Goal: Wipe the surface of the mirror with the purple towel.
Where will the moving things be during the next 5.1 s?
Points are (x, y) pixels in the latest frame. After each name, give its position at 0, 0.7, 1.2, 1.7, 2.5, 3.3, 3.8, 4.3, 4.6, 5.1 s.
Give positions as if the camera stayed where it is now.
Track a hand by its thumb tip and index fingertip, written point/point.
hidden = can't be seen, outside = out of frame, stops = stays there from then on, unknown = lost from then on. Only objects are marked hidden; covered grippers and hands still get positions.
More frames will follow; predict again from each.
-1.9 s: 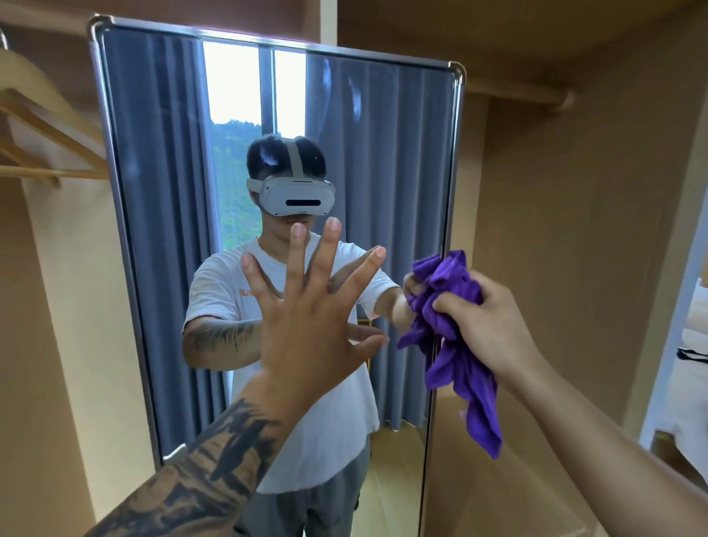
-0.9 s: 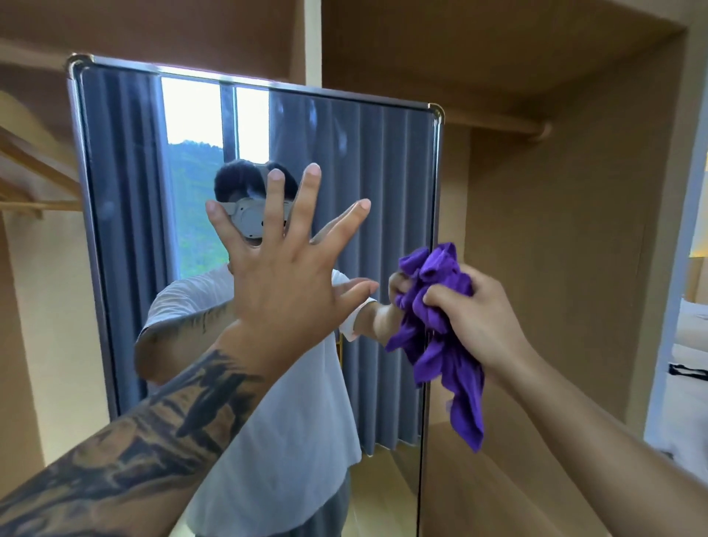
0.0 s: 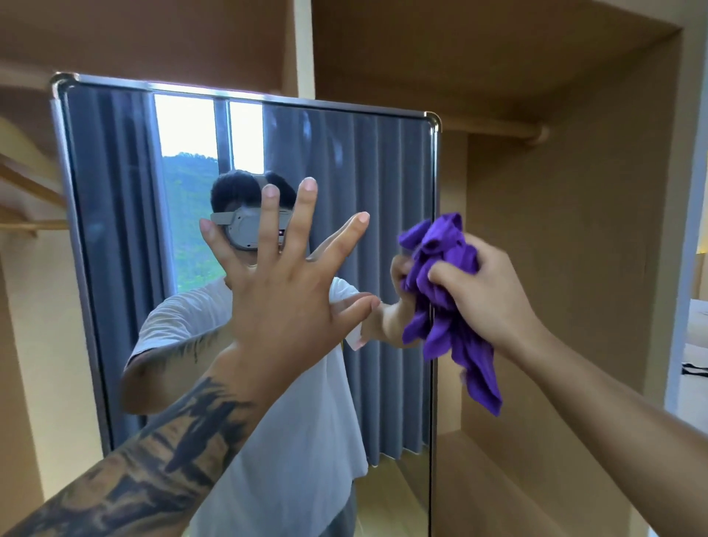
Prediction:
purple towel: (449, 299) (449, 250) (444, 222) (446, 212) (454, 270) (449, 229) (437, 151) (448, 186) (409, 146) (440, 185)
right hand: (434, 271)/(430, 266) (436, 222)/(438, 224) (438, 191)/(435, 187) (442, 176)/(433, 172) (436, 233)/(423, 224) (434, 195)/(420, 185) (419, 141)/(408, 126) (431, 146)/(428, 133) (389, 131)/(383, 116) (431, 134)/(430, 132)

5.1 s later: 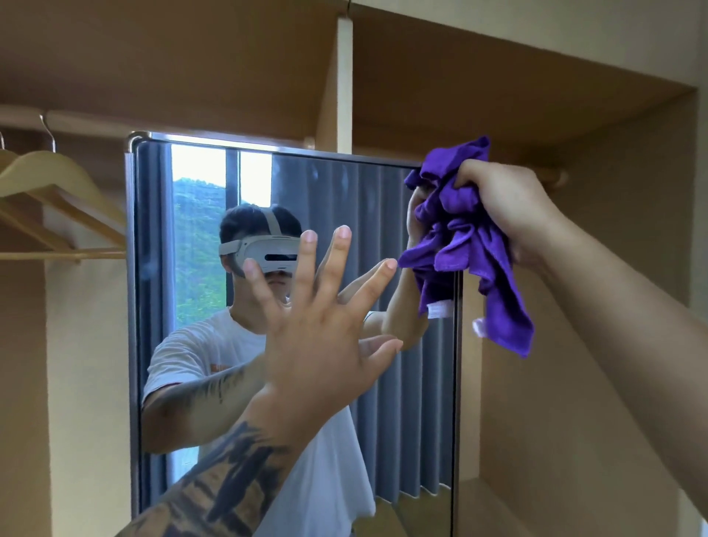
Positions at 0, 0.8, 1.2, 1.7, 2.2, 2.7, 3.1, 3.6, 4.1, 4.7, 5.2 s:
purple towel: (465, 233) (406, 208) (425, 215) (438, 217) (442, 215) (428, 190) (292, 182) (204, 234) (191, 257) (200, 171) (204, 233)
left hand: (393, 339)/(380, 260) (396, 338)/(380, 264) (395, 339)/(379, 265) (392, 338)/(379, 264) (393, 339)/(379, 264) (292, 315)/(281, 258) (172, 293)/(110, 221) (139, 327)/(127, 270) (139, 328)/(137, 277) (137, 339)/(124, 292) (133, 342)/(119, 295)
right hand: (457, 186)/(456, 185) (367, 176)/(380, 179) (390, 174)/(400, 175) (417, 172)/(424, 173) (424, 177)/(426, 169) (417, 194)/(434, 150) (285, 211)/(285, 145) (210, 269)/(171, 230) (191, 264)/(170, 225) (219, 182)/(207, 139) (219, 233)/(211, 200)

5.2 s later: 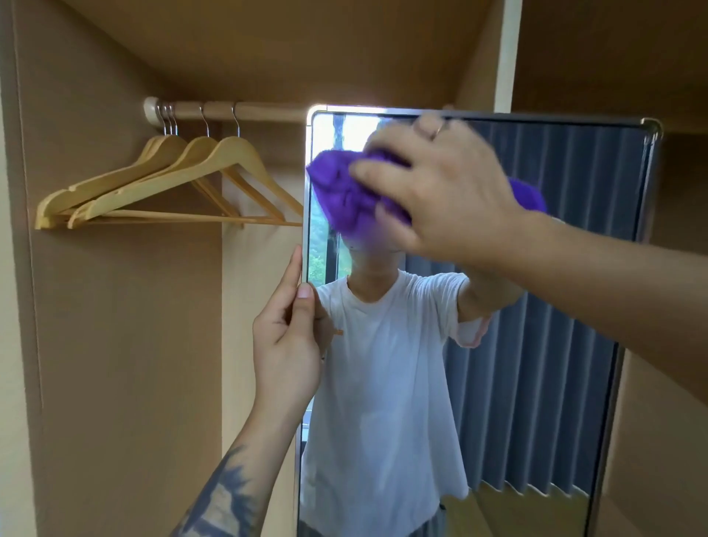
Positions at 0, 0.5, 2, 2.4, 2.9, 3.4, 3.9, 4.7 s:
purple towel: (363, 197) (434, 242) (561, 178) (567, 184) (554, 209) (535, 241) (559, 196) (519, 184)
right hand: (377, 197)/(370, 167) (445, 245)/(427, 209) (567, 172)/(581, 130) (572, 190)/(577, 149) (572, 218)/(567, 174) (558, 248)/(542, 211) (569, 199)/(570, 160) (533, 183)/(531, 144)

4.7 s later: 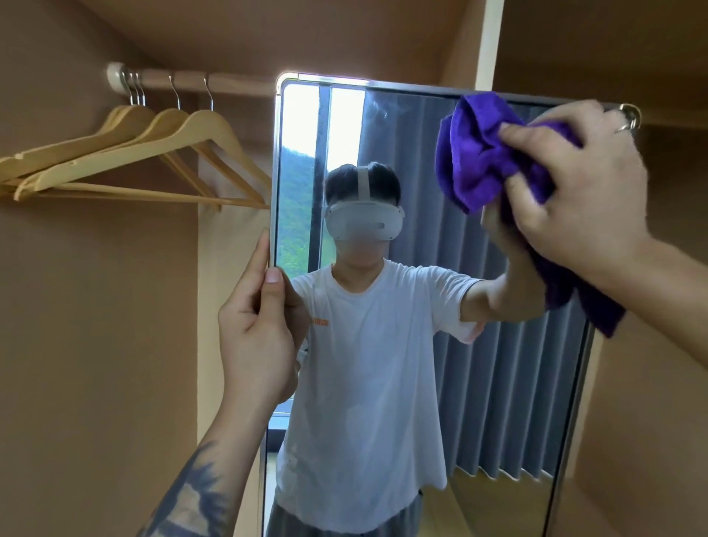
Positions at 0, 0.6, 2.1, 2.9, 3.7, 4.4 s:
purple towel: (498, 168) (427, 262) (384, 187) (333, 207) (329, 199) (346, 229)
left hand: (277, 275)/(267, 237) (276, 276)/(267, 237) (272, 277)/(261, 236) (275, 283)/(269, 245) (271, 293)/(266, 257) (271, 301)/(264, 264)
right hand: (512, 167)/(511, 126) (443, 267)/(429, 232) (406, 194)/(400, 158) (345, 207)/(353, 186) (344, 199)/(354, 176) (353, 245)/(339, 220)

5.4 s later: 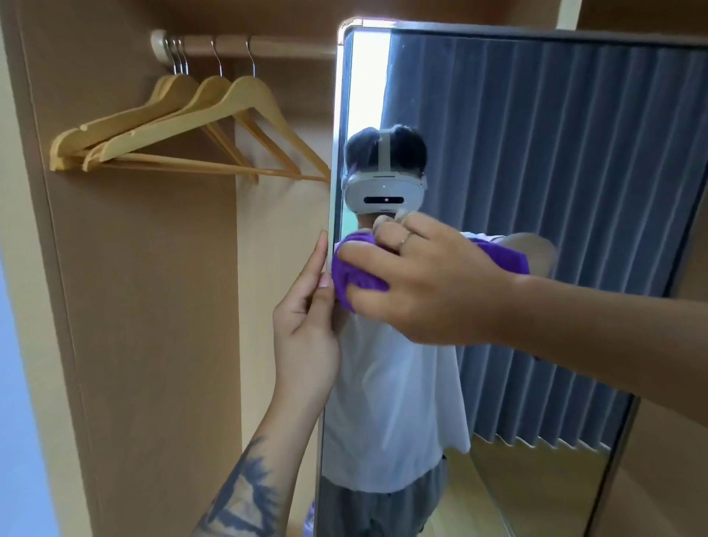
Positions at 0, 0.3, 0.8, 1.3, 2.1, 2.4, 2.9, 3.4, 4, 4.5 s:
purple towel: (374, 269) (369, 264) (399, 300) (466, 238) (558, 234) (545, 267) (604, 252) (586, 310) (605, 290) (606, 302)
left hand: (333, 274)/(333, 235) (330, 278)/(331, 239) (332, 274)/(331, 237) (333, 278)/(324, 244) (329, 283)/(318, 248) (326, 282)/(315, 250) (327, 284)/(316, 249) (326, 286)/(315, 250) (328, 288)/(317, 255) (328, 297)/(317, 262)
right hand: (376, 275)/(370, 281) (376, 266)/(366, 270) (409, 301)/(391, 308) (462, 249)/(449, 241) (534, 230)/(533, 204) (531, 284)/(520, 259) (577, 250)/(577, 220) (558, 319)/(547, 305) (581, 305)/(580, 277) (581, 300)/(581, 271)

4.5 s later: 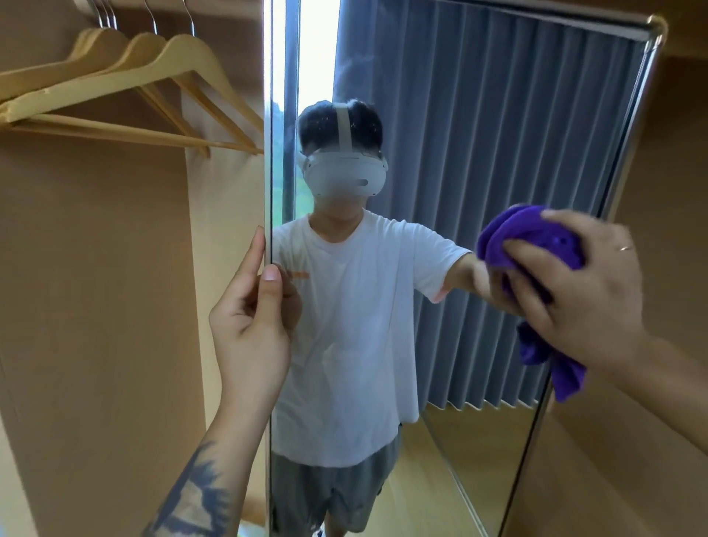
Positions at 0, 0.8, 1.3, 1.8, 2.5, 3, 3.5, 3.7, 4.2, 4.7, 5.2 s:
purple towel: (533, 268) (522, 323) (496, 352) (484, 310) (427, 369) (415, 319) (399, 289) (368, 372) (356, 364) (329, 381) (319, 372)
left hand: (269, 268)/(254, 232) (269, 304)/(250, 270) (268, 305)/(249, 272) (270, 309)/(256, 275) (268, 318)/(253, 284) (270, 326)/(256, 293) (268, 331)/(256, 301) (269, 335)/(254, 301) (268, 344)/(253, 309) (267, 361)/(260, 326) (265, 375)/(266, 339)
right hand: (511, 266)/(514, 240) (497, 335)/(496, 307) (502, 363)/(475, 362) (477, 320)/(462, 307) (419, 392)/(403, 372) (396, 340)/(389, 318) (389, 299)/(379, 285) (369, 381)/(348, 382) (357, 377)/(336, 369) (327, 383)/(313, 376) (322, 374)/(304, 365)

